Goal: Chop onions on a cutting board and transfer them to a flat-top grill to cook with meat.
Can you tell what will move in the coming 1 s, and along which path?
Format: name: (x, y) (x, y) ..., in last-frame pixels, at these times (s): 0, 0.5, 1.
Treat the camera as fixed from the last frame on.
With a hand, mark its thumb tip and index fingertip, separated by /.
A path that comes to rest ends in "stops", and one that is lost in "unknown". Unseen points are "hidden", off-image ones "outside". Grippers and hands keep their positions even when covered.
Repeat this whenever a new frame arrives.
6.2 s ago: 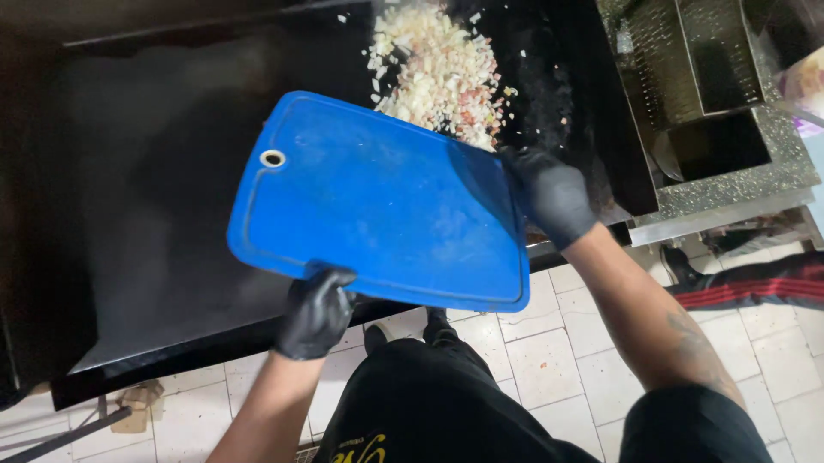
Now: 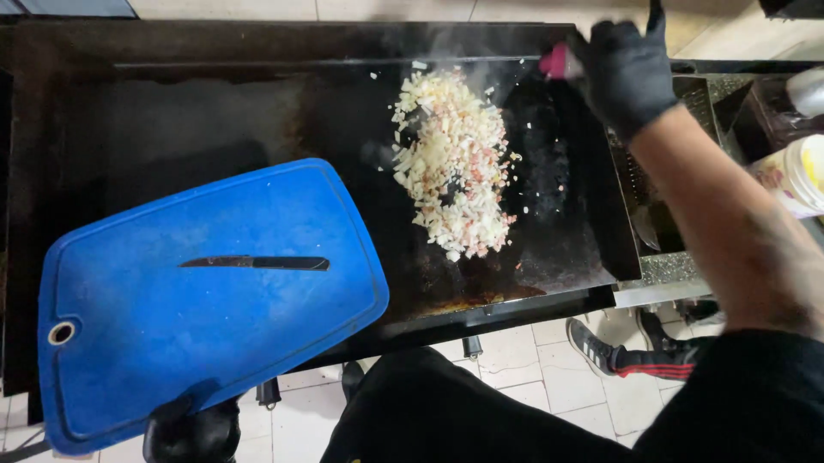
bottle with pink cap: (569, 62) (540, 7) (507, 79)
right hand: (579, 66)/(580, 38) (538, 40)/outside (501, 99)/(504, 63)

